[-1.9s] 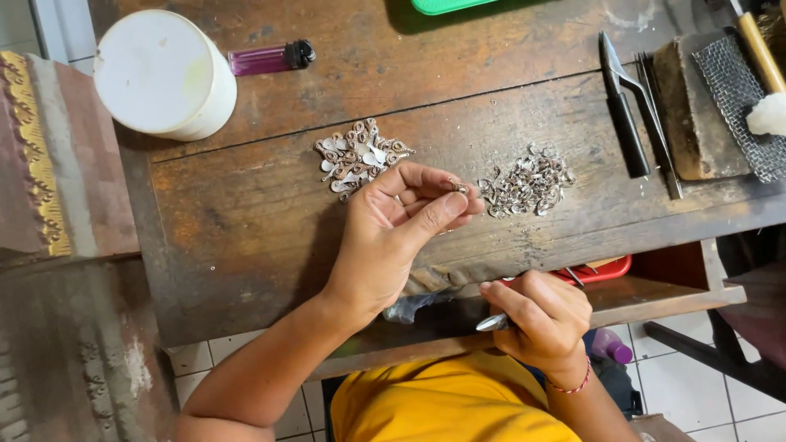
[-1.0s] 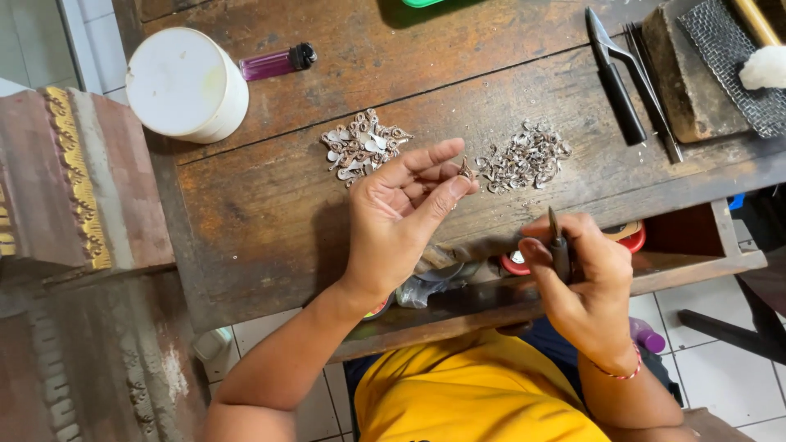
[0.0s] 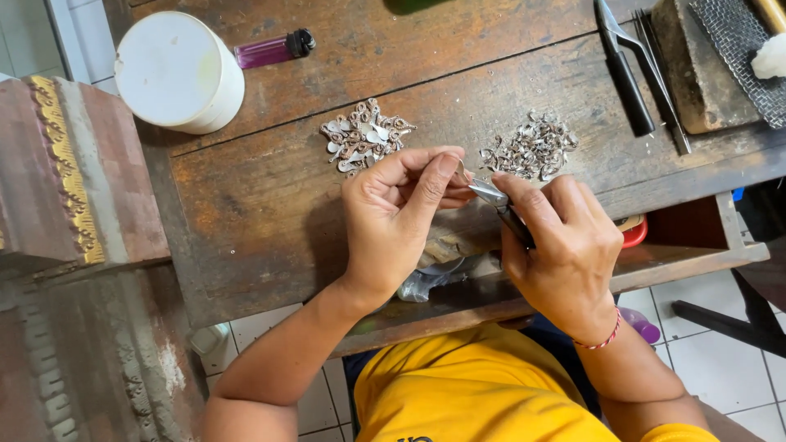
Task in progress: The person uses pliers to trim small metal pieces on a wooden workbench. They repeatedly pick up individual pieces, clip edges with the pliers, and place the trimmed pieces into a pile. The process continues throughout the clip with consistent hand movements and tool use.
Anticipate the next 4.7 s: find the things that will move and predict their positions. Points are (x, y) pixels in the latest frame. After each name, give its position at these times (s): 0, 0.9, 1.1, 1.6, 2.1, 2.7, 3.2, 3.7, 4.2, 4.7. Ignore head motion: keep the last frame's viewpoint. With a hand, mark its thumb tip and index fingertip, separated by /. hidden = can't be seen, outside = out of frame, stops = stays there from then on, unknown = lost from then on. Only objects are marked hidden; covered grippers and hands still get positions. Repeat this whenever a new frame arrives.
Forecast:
small black-handled cutting pliers: (507, 212) (503, 217) (503, 217) (503, 218) (503, 211) (517, 210) (514, 212) (509, 230) (510, 232) (516, 241)
small silver teardrop piece with loop: (462, 167) (463, 169) (463, 170) (464, 171) (456, 164) (470, 166) (480, 178) (487, 183) (490, 185) (493, 195)
left hand: (452, 163)/(461, 154) (454, 170)/(463, 161) (454, 169)/(462, 163) (455, 172)/(464, 163) (445, 160)/(456, 155) (467, 182)/(468, 155) (477, 192)/(477, 168) (480, 197)/(483, 170) (486, 204)/(486, 167) (489, 211)/(492, 181)
right hand: (523, 210)/(501, 178) (510, 221)/(494, 188) (514, 220)/(494, 189) (512, 220)/(492, 190) (514, 221)/(495, 180) (523, 221)/(507, 173) (516, 216)/(502, 177) (485, 254)/(471, 247) (483, 253)/(467, 241) (486, 257)/(482, 252)

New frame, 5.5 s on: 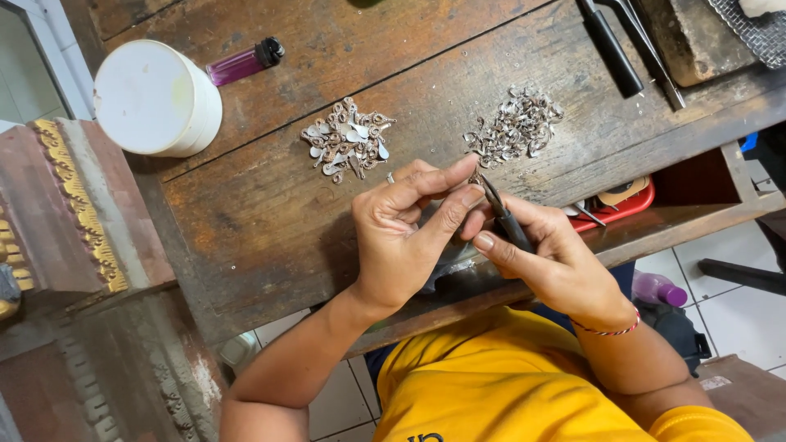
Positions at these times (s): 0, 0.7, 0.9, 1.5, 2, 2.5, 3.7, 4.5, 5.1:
small black-handled cutting pliers: (505, 219) (508, 221) (509, 221) (509, 211) (505, 222) (527, 214) (503, 228) stops
right hand: (478, 238)/(469, 239) (480, 238)/(474, 242) (480, 239)/(471, 241) (485, 235)/(474, 234) (484, 245)/(469, 237) (505, 242)/(488, 234) (487, 252)/(456, 237) (481, 247)/(463, 236) (478, 244)/(458, 230)

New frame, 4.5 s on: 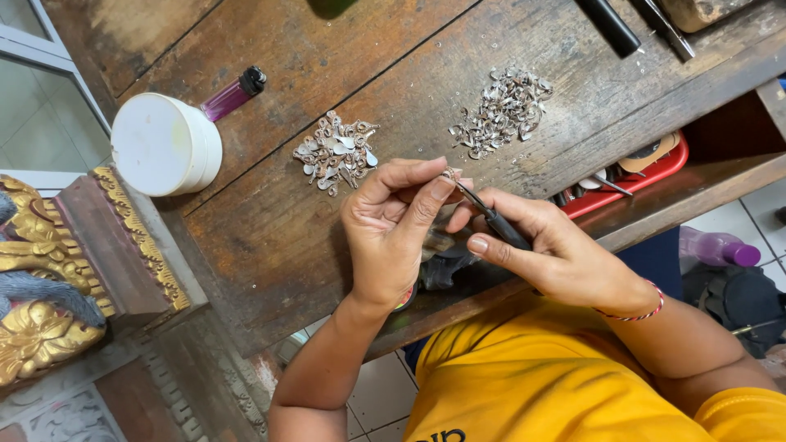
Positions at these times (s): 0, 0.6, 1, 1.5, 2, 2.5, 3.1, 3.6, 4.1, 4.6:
small black-handled cutting pliers: (494, 217) (492, 216) (492, 218) (489, 217) (493, 174) (477, 168) (480, 172) (487, 171) (543, 128) (541, 139)
small silver teardrop piece with loop: (452, 174) (450, 172) (450, 171) (427, 162) (432, 160) (437, 159) (440, 163) (440, 156) (437, 136) (429, 185)
left hand: (444, 183)/(441, 168) (445, 183)/(440, 167) (445, 184)/(437, 168) (423, 172)/(411, 145) (418, 167)/(429, 143) (429, 170)/(439, 149) (433, 173)/(441, 156) (433, 168)/(443, 149) (420, 163)/(431, 134) (327, 165)/(272, 128)
right hand: (471, 244)/(455, 234) (468, 241)/(449, 228) (467, 239)/(456, 232) (467, 244)/(446, 232) (524, 162)/(472, 136) (509, 157)/(458, 131) (508, 154)/(463, 138) (503, 170)/(462, 143) (552, 122)/(523, 90) (553, 128)/(520, 104)

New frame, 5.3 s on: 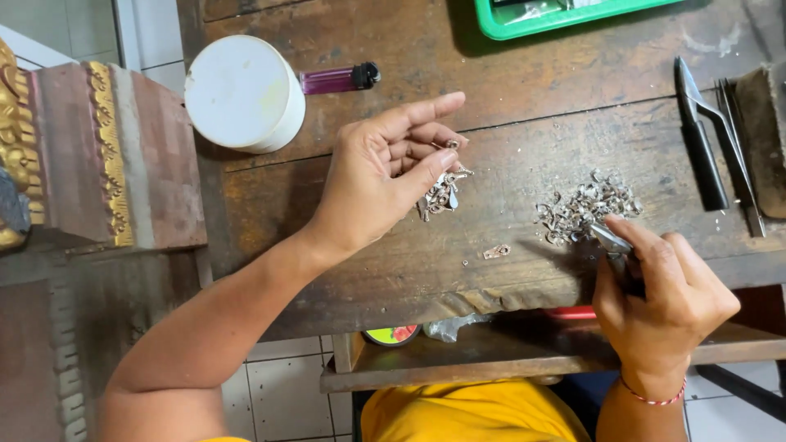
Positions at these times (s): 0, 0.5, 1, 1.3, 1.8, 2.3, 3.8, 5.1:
small black-handled cutting pliers: (619, 253) (622, 255) (621, 257) (619, 258) (783, 310) (533, 319) (604, 311) (605, 321)
small silver teardrop piece with loop: (496, 252) (496, 252) (496, 252) (496, 243) (496, 221) (495, 181) (575, 270) (574, 257)
left hand: (452, 158)/(457, 97) (440, 158)/(434, 125) (502, 233)/(501, 201) (501, 243)/(515, 243) (492, 193)/(491, 184) (479, 199)/(473, 186) (586, 290)/(582, 270) (572, 273)/(585, 250)
right hand: (619, 244)/(610, 218) (623, 239)/(614, 219) (622, 237)/(615, 220) (632, 240)/(613, 219) (775, 265)/outside (499, 344)/(466, 340) (577, 338)/(555, 274) (572, 336)/(558, 326)

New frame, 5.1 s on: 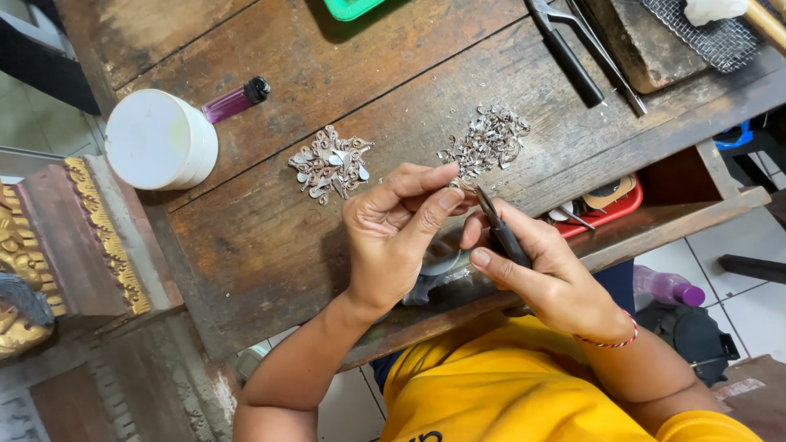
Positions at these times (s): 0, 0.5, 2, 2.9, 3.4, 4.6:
left hand: (452, 198)/(452, 173) (455, 196)/(461, 171) (470, 207)/(459, 154) (473, 213)/(463, 191) (471, 215)/(467, 186) (462, 198)/(463, 186)

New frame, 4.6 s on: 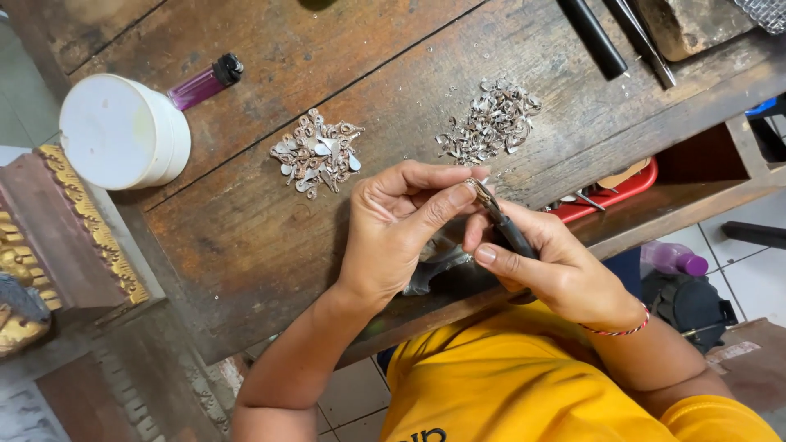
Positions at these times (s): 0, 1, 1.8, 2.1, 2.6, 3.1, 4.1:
left hand: (467, 193)/(468, 179) (469, 195)/(469, 152) (478, 207)/(481, 185) (473, 198)/(471, 157) (473, 198)/(480, 176) (472, 194)/(475, 170) (480, 200)/(480, 173)
right hand: (478, 251)/(471, 250) (512, 230)/(493, 207) (516, 234)/(500, 201) (518, 232)/(501, 193) (523, 228)/(504, 187) stops

